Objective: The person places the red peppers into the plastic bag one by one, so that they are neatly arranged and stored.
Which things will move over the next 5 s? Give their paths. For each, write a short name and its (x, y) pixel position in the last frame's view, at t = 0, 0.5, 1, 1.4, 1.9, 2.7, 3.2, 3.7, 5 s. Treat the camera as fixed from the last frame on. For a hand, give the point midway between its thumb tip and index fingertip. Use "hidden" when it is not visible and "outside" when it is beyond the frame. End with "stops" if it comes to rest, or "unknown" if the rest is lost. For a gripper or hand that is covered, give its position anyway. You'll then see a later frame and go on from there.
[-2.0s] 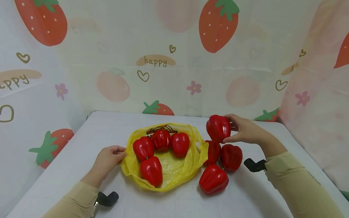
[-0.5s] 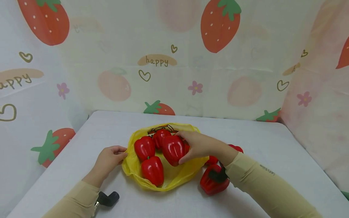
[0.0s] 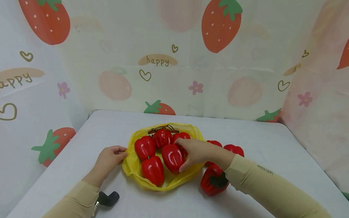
red bell pepper: (173, 157) (171, 161) (168, 163) (167, 164) (166, 164) (170, 163) stops
right hand: (174, 154) (171, 157) (169, 160) (169, 160) (169, 159) (186, 144) (203, 143) (217, 153) (213, 167)

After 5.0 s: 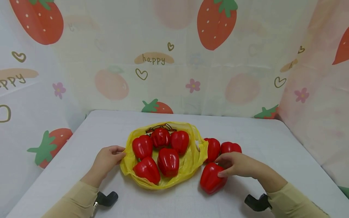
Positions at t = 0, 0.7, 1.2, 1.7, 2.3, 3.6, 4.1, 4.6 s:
red bell pepper: (213, 178) (218, 167) (219, 164) (217, 165) (216, 164) (224, 146) (204, 142) (191, 150)
right hand: (211, 165) (216, 156) (216, 153) (216, 157) (213, 161) (220, 144) (202, 140) (189, 146)

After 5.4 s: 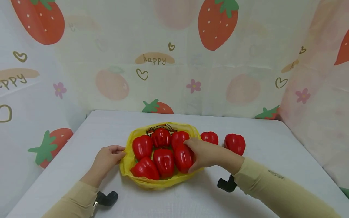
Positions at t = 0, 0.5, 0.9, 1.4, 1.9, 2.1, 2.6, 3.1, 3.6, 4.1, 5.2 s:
red bell pepper: (184, 157) (180, 159) (180, 163) stops
right hand: (183, 155) (179, 157) (179, 161) (180, 162) (181, 160) (181, 160) (184, 154) (198, 138) (220, 131) (232, 135) (231, 142)

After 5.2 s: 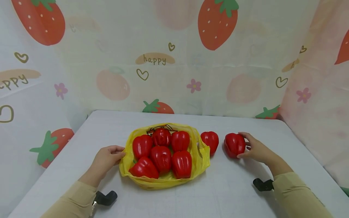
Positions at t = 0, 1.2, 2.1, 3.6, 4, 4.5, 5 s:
red bell pepper: (234, 145) (225, 129) (175, 130) (146, 144) stops
right hand: (231, 142) (223, 127) (176, 127) (146, 140) (148, 139) (148, 139) (150, 136)

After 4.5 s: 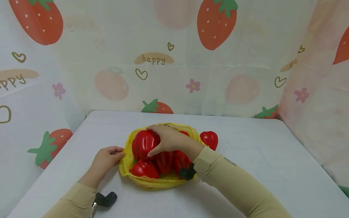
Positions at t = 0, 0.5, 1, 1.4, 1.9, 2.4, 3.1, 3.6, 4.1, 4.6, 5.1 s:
red bell pepper: (209, 141) (209, 141) (209, 141) (209, 141) (209, 141) (209, 141) (210, 142) (210, 141) (215, 137) (216, 127) (204, 121)
right hand: (147, 139) (149, 136) (161, 128) (180, 121) (204, 125) (207, 137) (205, 139) (206, 140) (210, 136) (213, 127) (201, 122)

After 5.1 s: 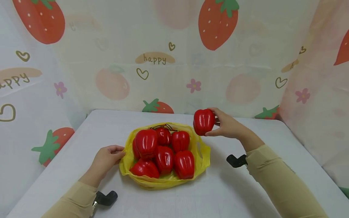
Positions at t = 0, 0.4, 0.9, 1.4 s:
red bell pepper: (204, 122) (183, 129) (174, 136) (173, 139)
right hand: (201, 122) (182, 127) (174, 134) (173, 137)

